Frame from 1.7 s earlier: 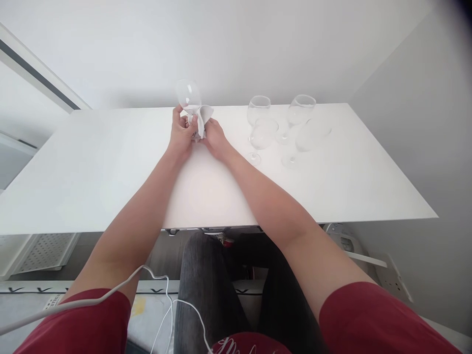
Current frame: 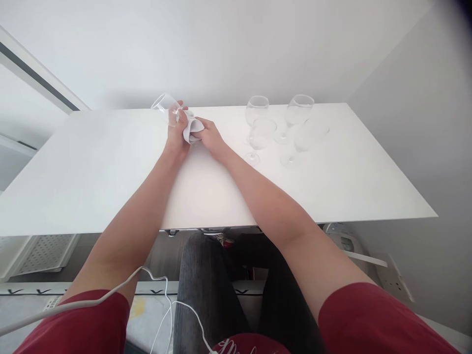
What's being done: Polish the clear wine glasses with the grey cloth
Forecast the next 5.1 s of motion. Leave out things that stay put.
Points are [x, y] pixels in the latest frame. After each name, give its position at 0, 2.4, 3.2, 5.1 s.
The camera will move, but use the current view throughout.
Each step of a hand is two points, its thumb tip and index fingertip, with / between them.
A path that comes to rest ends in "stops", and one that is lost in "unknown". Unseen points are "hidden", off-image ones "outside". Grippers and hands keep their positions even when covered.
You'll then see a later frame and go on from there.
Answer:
grey cloth: [193, 128] hidden [199, 118] [201, 131]
left hand: [177, 101]/[184, 104] [144, 98]/[163, 88] [145, 102]/[156, 90] [164, 111]/[167, 85]

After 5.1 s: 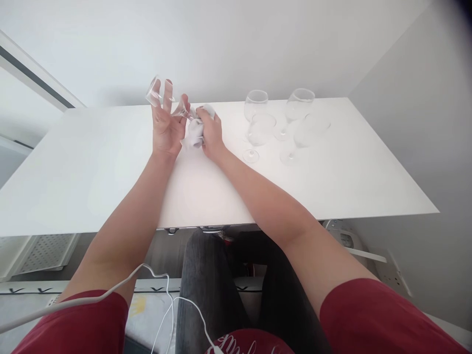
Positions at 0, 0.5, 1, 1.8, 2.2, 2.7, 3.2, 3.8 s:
grey cloth: [198, 128] [200, 130] [201, 119] [198, 121] [200, 120] [185, 143] hidden hidden
clear wine glass: [167, 99] [168, 100] [158, 98] [167, 98] [176, 103] [180, 110] [179, 118] [263, 171]
left hand: [159, 107]/[161, 80] [156, 105]/[163, 78] [140, 96]/[152, 74] [160, 104]/[161, 73] [174, 106]/[161, 78] [184, 106]/[173, 94] [153, 94]/[173, 93] [159, 97]/[179, 120]
right hand: [196, 106]/[201, 116] [204, 96]/[202, 118] [211, 101]/[205, 111] [195, 106]/[200, 117] [198, 121]/[195, 119] [187, 143]/[184, 141] [191, 165]/[187, 145] [269, 215]/[251, 187]

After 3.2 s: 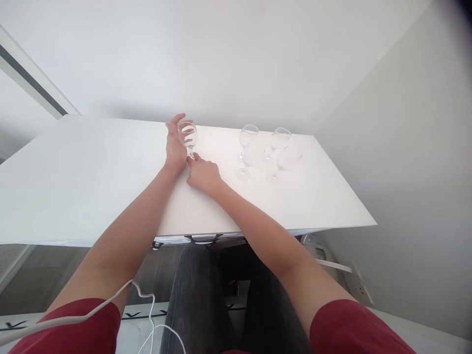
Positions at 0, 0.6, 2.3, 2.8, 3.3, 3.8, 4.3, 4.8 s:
grey cloth: hidden hidden [297, 153] [296, 154] [296, 161] [297, 191] [276, 184] [261, 181]
clear wine glass: [189, 138] [257, 185] [303, 182] [303, 182] [303, 182] [303, 182] [281, 171] [260, 170]
clear wine glass: [251, 158] [251, 158] [251, 158] [251, 158] [251, 158] [251, 158] [251, 150] [212, 152]
clear wine glass: [248, 139] [248, 139] [248, 139] [248, 139] [248, 139] [248, 139] [250, 131] [213, 131]
clear wine glass: [286, 161] [286, 161] [286, 161] [286, 161] [286, 161] [286, 161] [286, 152] [267, 149]
left hand: [171, 117]/[184, 117] [173, 119]/[186, 138] [203, 138]/[187, 151] [201, 137]/[188, 152] [210, 150]/[202, 160] [228, 178]/[227, 162] [248, 174]/[251, 156] [220, 168]/[221, 156]
right hand: [191, 177]/[189, 159] [259, 224]/[244, 199] [296, 155]/[292, 153] [296, 154]/[291, 152] [290, 161]/[289, 163] [288, 197]/[278, 175] [264, 189]/[255, 172] [249, 186]/[241, 174]

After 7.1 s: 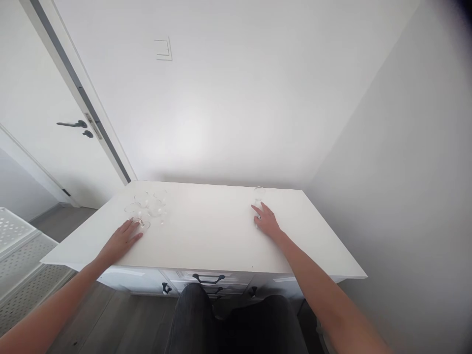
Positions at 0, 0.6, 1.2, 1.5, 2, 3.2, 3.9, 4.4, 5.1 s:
grey cloth: hidden hidden hidden [230, 225] [241, 226] [230, 206] [226, 207] [233, 203] [231, 206]
clear wine glass: [259, 198] [205, 202] [179, 204] [178, 206] [178, 206] [221, 201] [212, 198] [222, 193] [225, 196]
left hand: [140, 232]/[140, 222] [140, 234]/[140, 224] [140, 234]/[140, 224] [128, 238]/[128, 235] [187, 225]/[178, 223] [230, 203]/[225, 200] [221, 195]/[213, 193] [221, 193]/[218, 187] [226, 195]/[225, 191]
right hand: [257, 216]/[253, 206] [206, 224]/[201, 215] [185, 231]/[178, 221] [224, 226]/[226, 223] [241, 218]/[249, 221] [229, 203]/[230, 194] [233, 198]/[236, 201] [242, 191]/[240, 193] [230, 201]/[232, 186]

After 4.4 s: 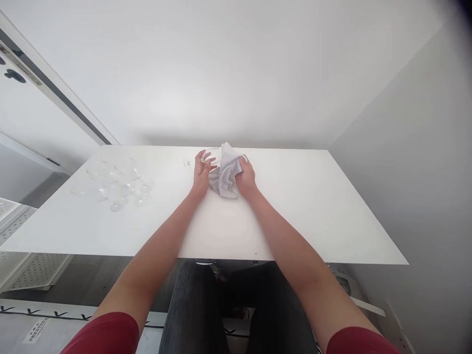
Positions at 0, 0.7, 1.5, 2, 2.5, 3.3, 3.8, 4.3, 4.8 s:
grey cloth: [227, 172] [225, 176] [229, 178] [228, 178] [246, 169] [236, 167] [238, 166] [233, 162] [231, 167]
clear wine glass: [212, 159] [216, 163] [217, 164] [216, 165] [237, 162] [231, 163] [236, 173] [234, 162] [236, 150]
left hand: [210, 159]/[207, 151] [217, 163]/[216, 156] [217, 161]/[213, 158] [221, 164]/[212, 159] [215, 159]/[220, 164] [226, 168]/[224, 176] [235, 183]/[223, 188] [230, 172]/[227, 180] [217, 161]/[217, 159]
right hand: [240, 155]/[238, 158] [223, 170]/[225, 149] [232, 162]/[226, 149] [225, 166]/[222, 155] [258, 152]/[255, 147] [239, 156]/[228, 156] [239, 158]/[237, 161] [241, 153]/[224, 164] [232, 157]/[229, 163]

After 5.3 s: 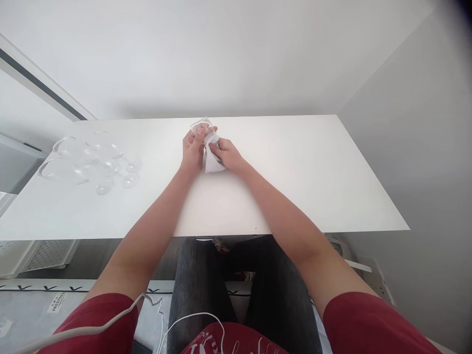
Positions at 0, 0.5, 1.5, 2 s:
grey cloth: [213, 155] [220, 152] [232, 146] [223, 146]
left hand: [204, 127]/[211, 129] [192, 126]/[200, 119] [213, 139]/[210, 124] [200, 128]/[205, 120]

